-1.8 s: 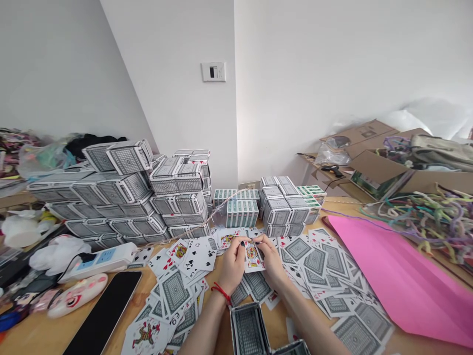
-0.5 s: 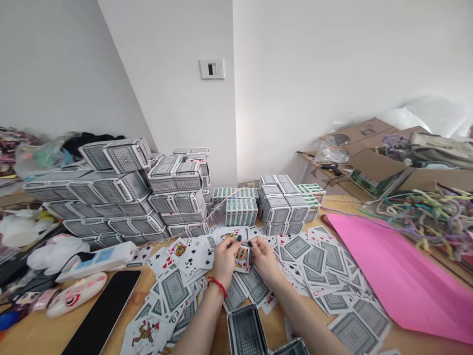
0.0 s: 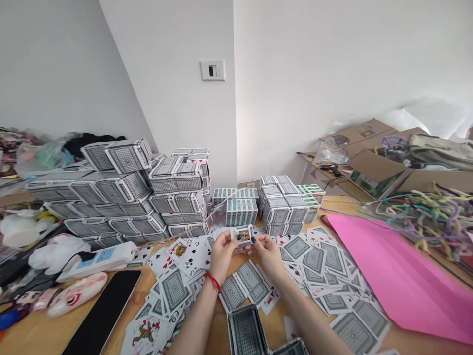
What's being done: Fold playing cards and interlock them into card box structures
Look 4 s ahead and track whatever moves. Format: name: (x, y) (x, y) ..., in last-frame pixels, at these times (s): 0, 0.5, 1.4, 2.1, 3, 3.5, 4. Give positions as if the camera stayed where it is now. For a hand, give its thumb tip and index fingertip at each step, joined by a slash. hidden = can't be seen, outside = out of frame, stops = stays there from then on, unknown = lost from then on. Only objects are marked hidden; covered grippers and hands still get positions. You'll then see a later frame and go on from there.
folded face-card unit: (244, 238) (246, 248) (246, 246) (246, 249) (242, 251) (239, 246) (243, 251)
left hand: (238, 237)/(238, 235) (241, 246)/(242, 246) (237, 239)/(242, 240) (238, 244)/(244, 239) (242, 244)/(237, 252) (234, 238)/(237, 238) (238, 244)/(244, 239)
right hand: (253, 239)/(254, 243) (253, 239)/(250, 236) (253, 240)/(254, 243) (253, 244)/(253, 241) (247, 245)/(246, 248) (243, 248)/(246, 245) (247, 244)/(242, 242)

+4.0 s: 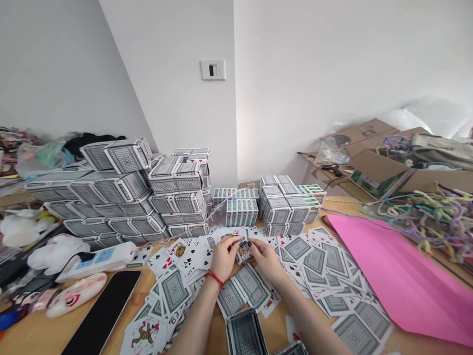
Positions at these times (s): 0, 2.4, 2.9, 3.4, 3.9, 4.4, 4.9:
folded face-card unit: (243, 251) (235, 237) (241, 243) stops
left hand: (238, 245)/(244, 240) (228, 237)/(226, 236) (232, 238)/(231, 238) (238, 240)/(235, 243) (236, 244)/(237, 245) (243, 253)/(242, 254) (241, 255)/(241, 256)

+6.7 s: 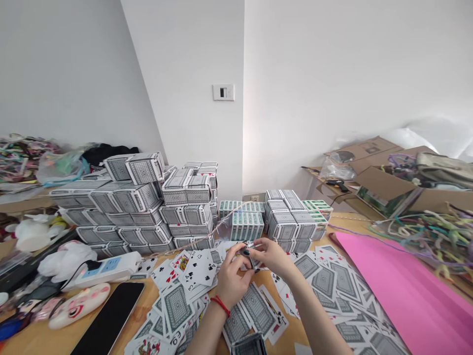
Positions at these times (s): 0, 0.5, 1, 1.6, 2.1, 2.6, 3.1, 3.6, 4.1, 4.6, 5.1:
left hand: (246, 269)/(248, 271) (251, 270)/(247, 272) (252, 270)/(252, 262) (245, 256)/(248, 255) (257, 270)/(255, 251) (257, 273)/(250, 247) (251, 270)/(248, 247) (246, 267)/(247, 247) (243, 267)/(246, 247) (241, 263)/(243, 245) (243, 265)/(248, 246)
right hand: (247, 250)/(251, 247) (244, 251)/(249, 249) (246, 258)/(246, 249) (253, 269)/(243, 240) (256, 264)/(255, 236) (254, 265)/(247, 237) (253, 253)/(249, 250) (252, 253)/(256, 266) (254, 252)/(257, 268) (257, 261)/(253, 272) (256, 256)/(255, 261)

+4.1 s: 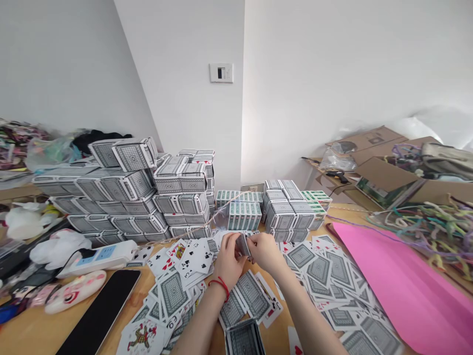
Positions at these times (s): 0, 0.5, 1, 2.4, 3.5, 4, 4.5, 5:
folded face-card unit: (243, 246) (242, 243) (246, 243) (234, 245) (224, 238) (228, 238) (228, 240) (223, 238)
left hand: (240, 256)/(242, 237) (237, 252)/(239, 234) (239, 254)/(244, 235) (237, 241)/(236, 244) (214, 237)/(222, 249) (221, 236)/(224, 252) (222, 236)/(223, 253) (217, 234)/(219, 250)
right hand: (251, 242)/(253, 257) (253, 250)/(249, 261) (252, 245)/(251, 250) (244, 234)/(242, 248) unknown

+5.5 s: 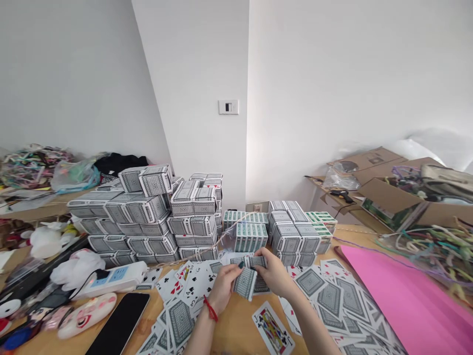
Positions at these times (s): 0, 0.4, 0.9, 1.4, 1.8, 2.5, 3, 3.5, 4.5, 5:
folded face-card unit: (238, 263) (248, 253) (246, 265) (244, 267) (248, 264) (254, 262) (255, 257) (254, 259) (260, 287) (259, 289)
interlocked two-unit card panel: (248, 278) (241, 266) (237, 266) (239, 270) (239, 273) (232, 261) (231, 262) (234, 268) (240, 279) (239, 281)
left hand: (242, 265)/(248, 270) (236, 258)/(240, 258) (228, 256)/(231, 246) unknown
right hand: (259, 267)/(257, 261) (249, 261)/(255, 258) (252, 266)/(252, 262) (251, 261)/(252, 267) (255, 259)/(256, 262) (260, 256)/(258, 258) (263, 253)/(264, 257) (262, 254)/(264, 258) (255, 264)/(252, 264) (252, 267)/(250, 263)

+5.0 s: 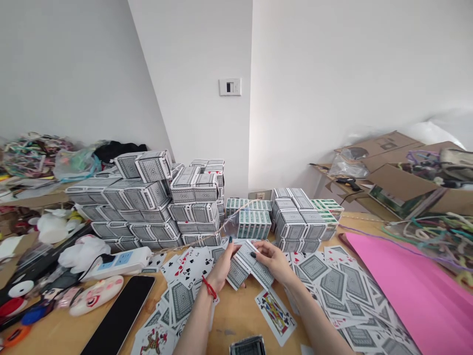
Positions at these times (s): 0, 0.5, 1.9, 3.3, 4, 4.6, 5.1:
folded face-card unit: (262, 274) (260, 276) (262, 285) (257, 279) (235, 233) (234, 239) (226, 237)
interlocked two-unit card panel: (242, 266) (246, 251) (249, 259) (245, 251) (243, 254) (245, 260) (243, 254)
left hand: (236, 243)/(248, 245) (237, 244)/(238, 243) (241, 247)/(239, 251) (236, 254)/(234, 239) (219, 238)/(231, 233) (230, 242)/(235, 237) (238, 251)/(232, 236)
right hand: (255, 253)/(252, 249) (258, 248)/(256, 238) (257, 250)/(253, 247) (267, 242)/(257, 235) (251, 260)/(251, 244) (252, 253)/(252, 248) (261, 247)/(256, 243)

